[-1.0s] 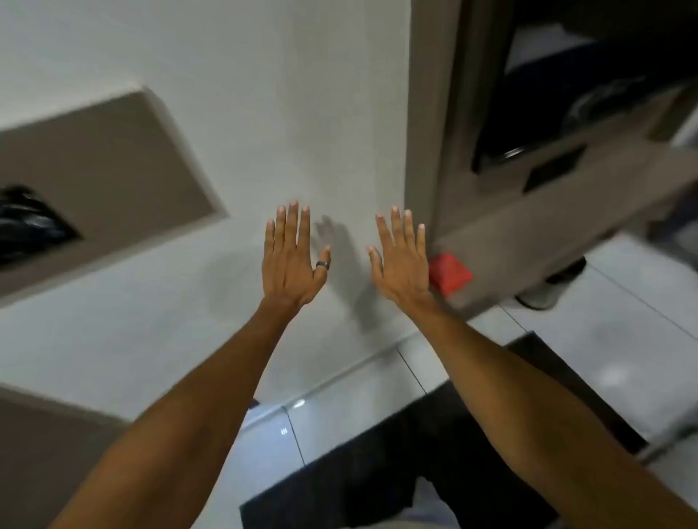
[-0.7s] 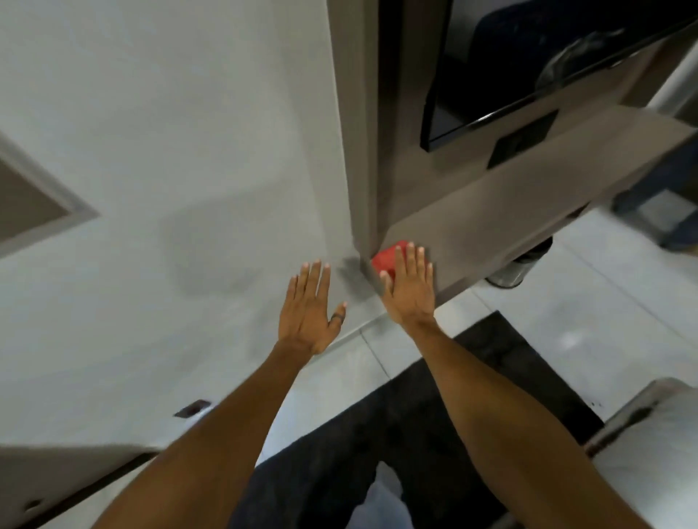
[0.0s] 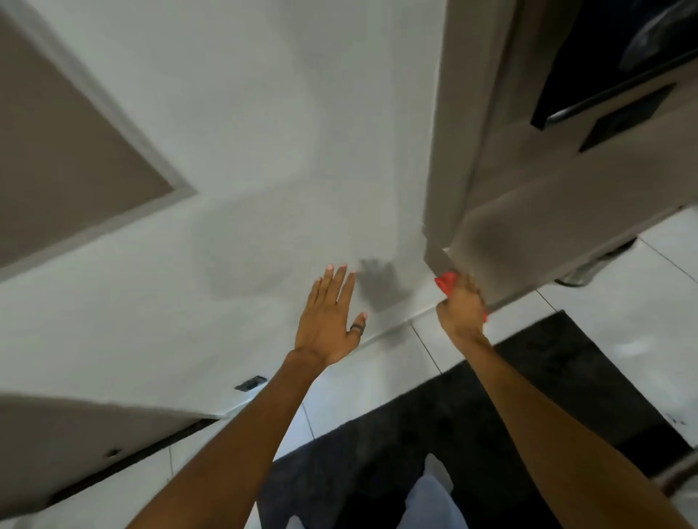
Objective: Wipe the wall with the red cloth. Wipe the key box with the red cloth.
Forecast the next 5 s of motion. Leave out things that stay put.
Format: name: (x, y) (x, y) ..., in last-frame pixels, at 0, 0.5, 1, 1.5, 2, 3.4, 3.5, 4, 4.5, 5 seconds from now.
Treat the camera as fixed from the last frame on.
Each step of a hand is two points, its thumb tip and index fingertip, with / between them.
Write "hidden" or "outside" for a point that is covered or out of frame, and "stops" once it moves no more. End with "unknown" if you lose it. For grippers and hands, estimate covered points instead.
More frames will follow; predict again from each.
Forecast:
red cloth: (456, 292) outside outside outside outside outside outside outside outside outside
left hand: (364, 310)/(351, 268) outside outside outside outside outside outside outside outside outside
right hand: (450, 301)/(463, 272) outside outside outside outside outside outside outside outside outside

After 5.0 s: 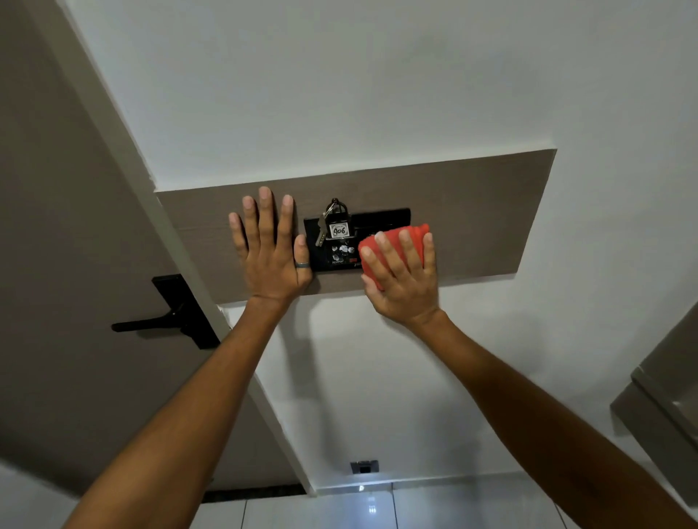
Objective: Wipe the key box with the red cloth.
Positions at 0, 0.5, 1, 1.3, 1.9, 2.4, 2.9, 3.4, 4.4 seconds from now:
red cloth: (394, 254) (340, 247) (342, 252) (335, 253) (345, 258) (342, 263) (364, 259) (392, 255) (497, 316)
left hand: (294, 232)/(276, 194) (295, 235)/(277, 195) (288, 237)/(275, 199) (290, 238)/(275, 200) (290, 239)/(275, 202) (291, 240)/(273, 201) (291, 239)/(272, 202) (292, 240)/(273, 202) (415, 323)/(410, 289)
right hand: (368, 266)/(369, 237) (322, 264)/(318, 232) (314, 259)/(326, 228) (313, 269)/(309, 238) (320, 275)/(319, 247) (313, 276)/(319, 245) (343, 267)/(350, 236) (370, 260)/(374, 231) (496, 333)/(495, 289)

